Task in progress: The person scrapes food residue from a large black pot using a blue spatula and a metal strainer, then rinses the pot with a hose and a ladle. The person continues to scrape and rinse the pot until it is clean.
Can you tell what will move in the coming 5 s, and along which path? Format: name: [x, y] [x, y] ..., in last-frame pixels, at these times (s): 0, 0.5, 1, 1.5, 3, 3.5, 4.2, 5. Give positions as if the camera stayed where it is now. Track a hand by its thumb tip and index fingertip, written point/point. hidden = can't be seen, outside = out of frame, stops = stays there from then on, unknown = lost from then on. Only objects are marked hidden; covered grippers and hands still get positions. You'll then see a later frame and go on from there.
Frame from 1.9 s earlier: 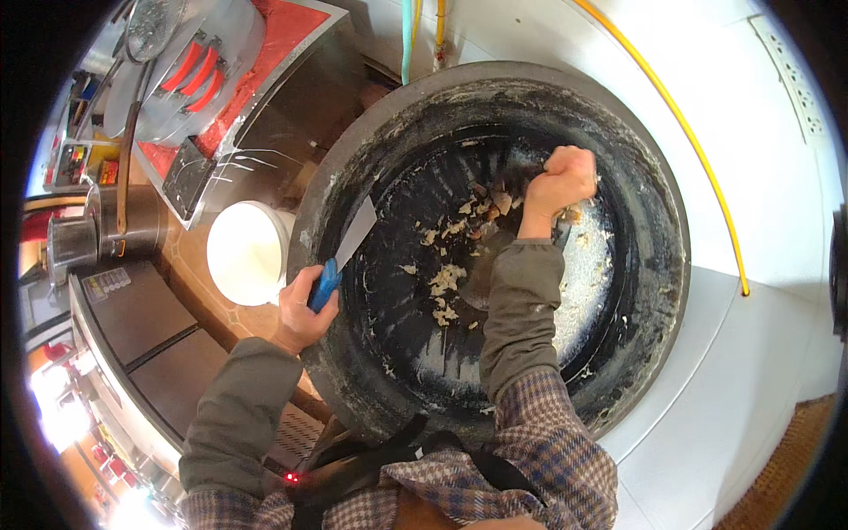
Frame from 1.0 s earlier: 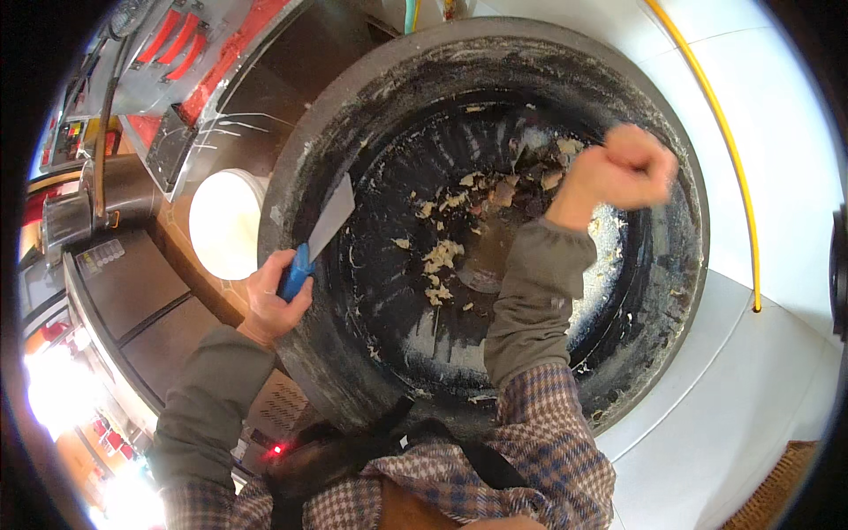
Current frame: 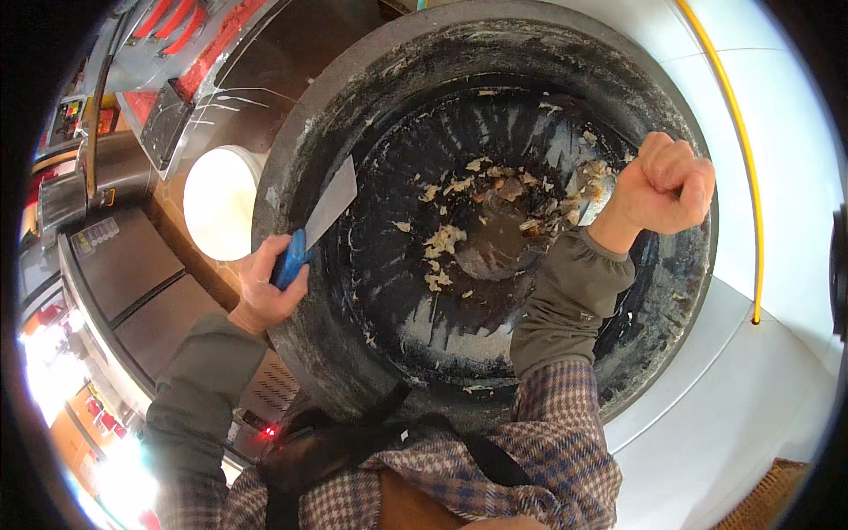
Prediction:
blue-handled scraper: [313, 228] [310, 226] [306, 223] [302, 225] [304, 218] [306, 219] [300, 214] [302, 207]
long dark metal spatula: [599, 130] [616, 149] [618, 166] [627, 181] [659, 216] [643, 223] [652, 233] [659, 237]
left hand: [303, 268]/[293, 241] [301, 268]/[290, 240] [294, 265]/[287, 239] [295, 263]/[284, 239] [293, 259]/[286, 236] [294, 258]/[287, 234] [294, 255]/[285, 231] [293, 247]/[285, 224]
right hand: [676, 155]/[658, 180] [677, 187]/[656, 201] [668, 183]/[657, 201] [683, 191]/[665, 209] [697, 251]/[679, 262] [687, 243]/[668, 251] [690, 247]/[669, 253] [695, 262]/[675, 270]

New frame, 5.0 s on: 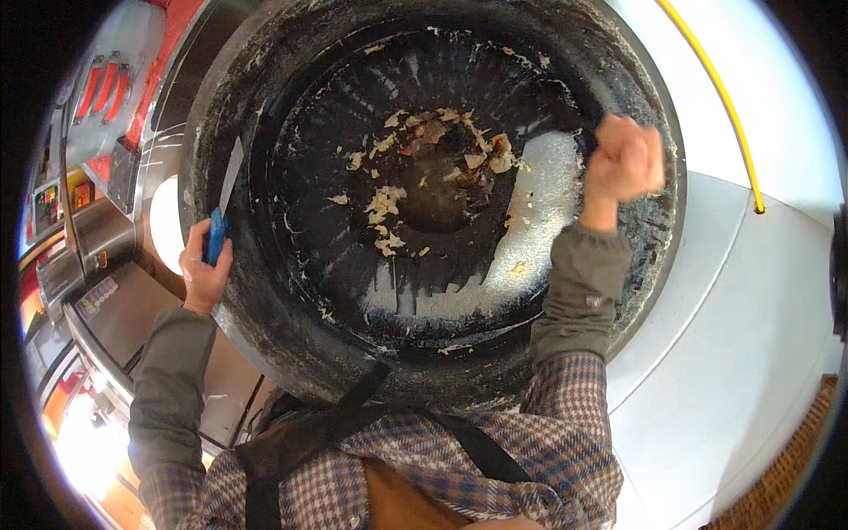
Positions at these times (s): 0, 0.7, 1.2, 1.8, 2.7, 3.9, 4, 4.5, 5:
blue-handled scraper: [224, 203] [227, 204] [235, 199] [236, 200] [244, 195] stops
long dark metal spatula: [578, 113] [580, 150] [543, 167] [588, 155] [571, 179] [563, 209] [569, 202] [582, 239] [583, 245]
left hand: [224, 239]/[213, 221] [226, 239]/[215, 221] [230, 240]/[219, 219] [231, 237]/[221, 217] [237, 236]/[225, 214] [235, 235]/[225, 214] [234, 233]/[224, 213] stops
right hand: [635, 129]/[617, 147] [642, 156]/[625, 181] [621, 168]/[610, 170] [643, 138]/[633, 170] [625, 158]/[618, 187] [650, 199]/[633, 211] [635, 183]/[626, 196] [630, 201]/[617, 210] [596, 188]/[606, 189]

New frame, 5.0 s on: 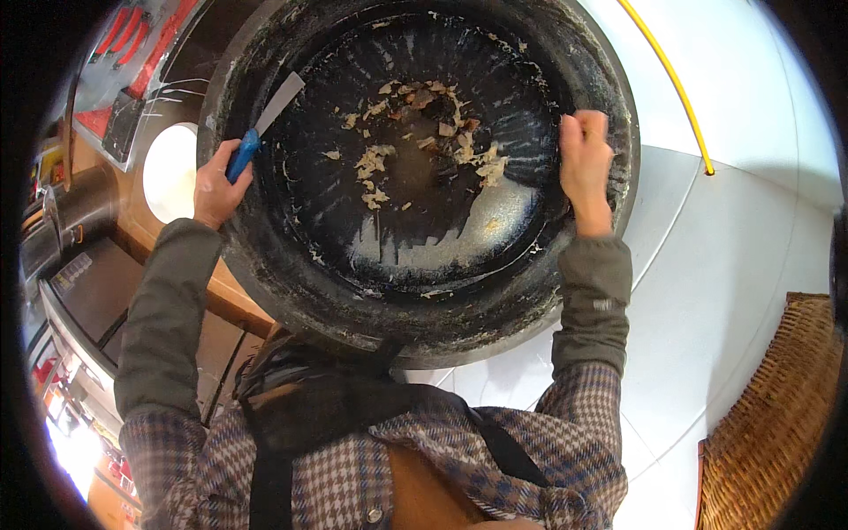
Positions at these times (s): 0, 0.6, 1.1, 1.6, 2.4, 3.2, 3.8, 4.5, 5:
blue-handled scraper: [262, 126] [264, 124] [266, 124] [267, 123] [271, 119] [271, 119] [271, 112] stops
long dark metal spatula: [554, 179] [546, 202] [513, 211] [539, 217] [490, 232] [507, 251] [484, 264] [469, 266] [426, 254]
left hand: [248, 161]/[240, 141] [250, 160]/[243, 140] [252, 162]/[246, 139] [253, 159]/[246, 138] [256, 158]/[250, 136] [257, 157]/[250, 135] [257, 152]/[250, 131] stops
right hand: [563, 133]/[571, 136] [564, 163]/[561, 169] [575, 192]/[572, 191] [544, 172]/[558, 171] [536, 205]/[548, 207] [519, 203]/[531, 200] [501, 185]/[516, 180] [507, 184]/[523, 182] [476, 179]/[490, 177]

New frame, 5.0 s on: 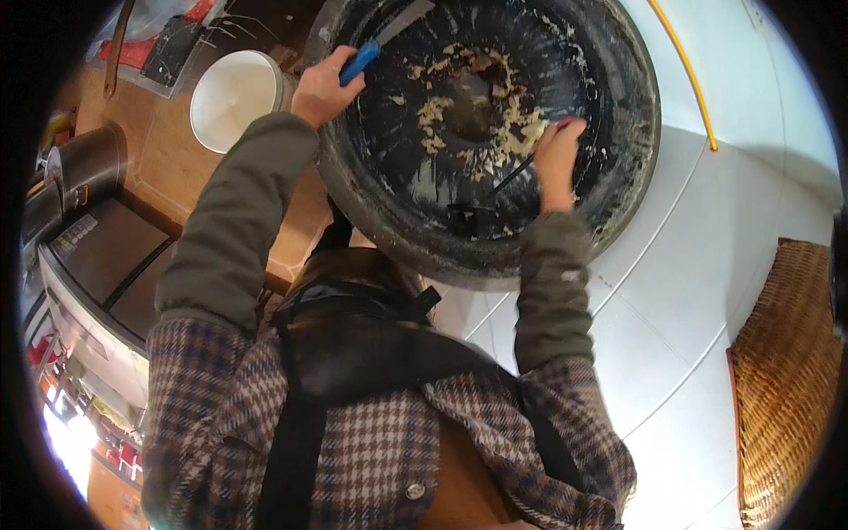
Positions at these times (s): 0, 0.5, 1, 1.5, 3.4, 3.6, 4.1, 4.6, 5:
long dark metal spatula: [505, 183] [502, 194] [478, 176] [459, 168] [514, 203] [448, 183] [443, 199] [523, 230] [516, 116]
right hand: [553, 125]/[563, 124] [554, 129]/[564, 130] [543, 122]/[556, 123] [531, 128]/[544, 135] [586, 183]/[581, 185] [504, 201]/[500, 195] [488, 214]/[482, 205] [560, 231]/[556, 231] [561, 153]/[560, 152]

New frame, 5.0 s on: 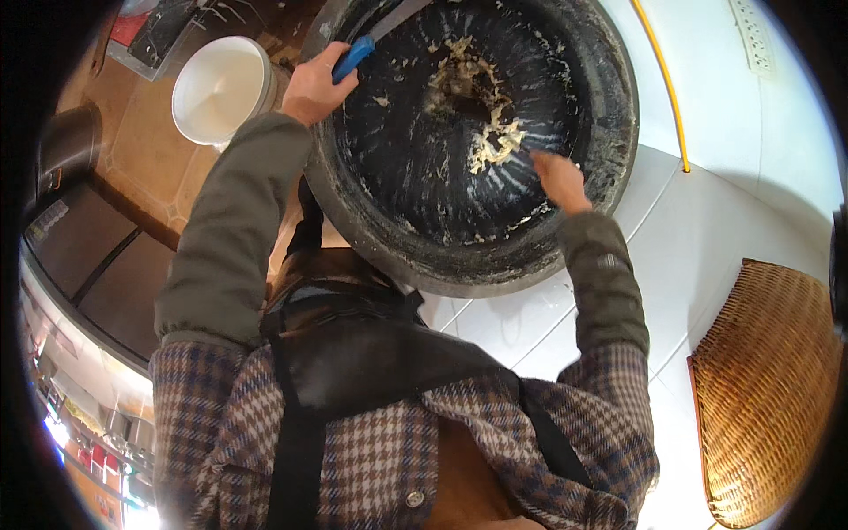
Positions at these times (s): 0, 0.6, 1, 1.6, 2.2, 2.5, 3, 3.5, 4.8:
long dark metal spatula: [498, 127] [518, 99] [536, 152] [532, 179] [553, 193] [566, 178] [552, 155] [498, 227] [468, 128]
right hand: [538, 167]/[537, 165] [561, 146]/[553, 134] [565, 182]/[560, 174] [563, 205]/[561, 207] [576, 199]/[575, 200] [589, 189]/[592, 192] [580, 177]/[580, 174] [542, 244]/[527, 234] [483, 174]/[481, 155]

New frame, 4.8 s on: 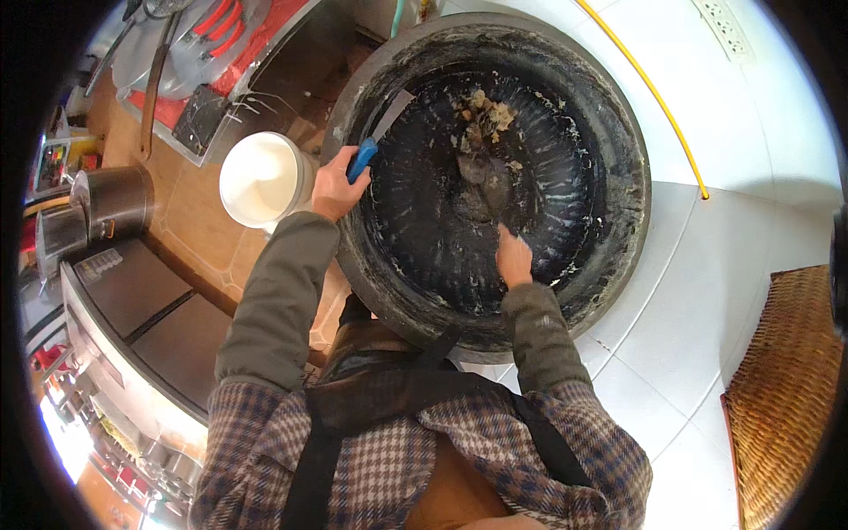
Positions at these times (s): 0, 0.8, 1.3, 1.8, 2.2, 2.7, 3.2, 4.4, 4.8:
blue-handled scraper: [378, 135] [372, 137] [359, 143] [361, 142] [377, 139] [155, 110] [138, 67] [361, 275] [357, 282]
long dark metal spatula: [488, 201] [520, 186] [496, 149] [500, 136] [510, 143] [495, 195] [484, 204] [555, 213] [494, 157]
wire strainer with wooden handle: [162, 50] [162, 50] [162, 50] [162, 50] [162, 50] [162, 50] [176, 15] [422, 224] [416, 219]
left hand: [367, 168]/[358, 151] [362, 170]/[352, 151] [353, 175]/[345, 159] [355, 174]/[346, 157] [366, 172]/[359, 155] [173, 123]/[166, 128] [167, 98]/[164, 78] [368, 326]/[362, 306] [371, 329]/[361, 312]
right hand: [506, 244]/[503, 226] [533, 236]/[533, 226] [490, 187]/[495, 185] [502, 177]/[506, 175] [521, 196]/[525, 191] [501, 250]/[503, 245] [484, 255]/[489, 251] [573, 265]/[575, 260] [521, 186]/[522, 190]

